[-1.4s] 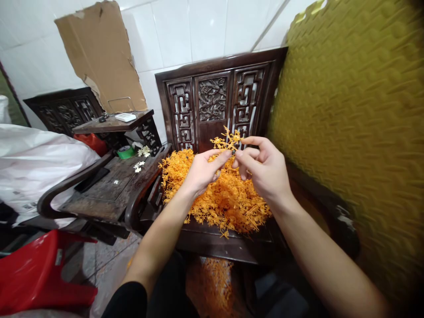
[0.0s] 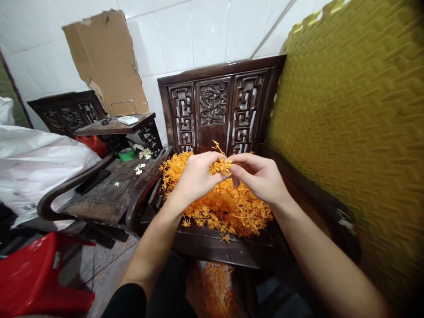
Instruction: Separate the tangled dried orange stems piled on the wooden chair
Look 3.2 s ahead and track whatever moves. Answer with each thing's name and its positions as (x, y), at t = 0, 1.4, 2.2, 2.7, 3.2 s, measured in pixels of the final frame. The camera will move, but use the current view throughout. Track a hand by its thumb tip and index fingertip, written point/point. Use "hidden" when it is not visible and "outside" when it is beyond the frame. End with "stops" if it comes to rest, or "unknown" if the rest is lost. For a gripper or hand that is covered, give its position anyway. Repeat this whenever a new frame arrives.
branched orange stem sprig: (223, 161) (235, 159) (234, 160) (248, 155) (231, 159)
small orange stem piece: hidden hidden (218, 161) (194, 147) (207, 162)
left hand: (231, 172)/(230, 163) (244, 168)/(237, 180) (211, 159)/(212, 162) (209, 147)/(212, 141) (233, 167)/(231, 162)
right hand: (229, 167)/(225, 162) (237, 154)/(245, 162) (235, 166)/(239, 174) (250, 154)/(248, 159) (232, 171)/(229, 176)

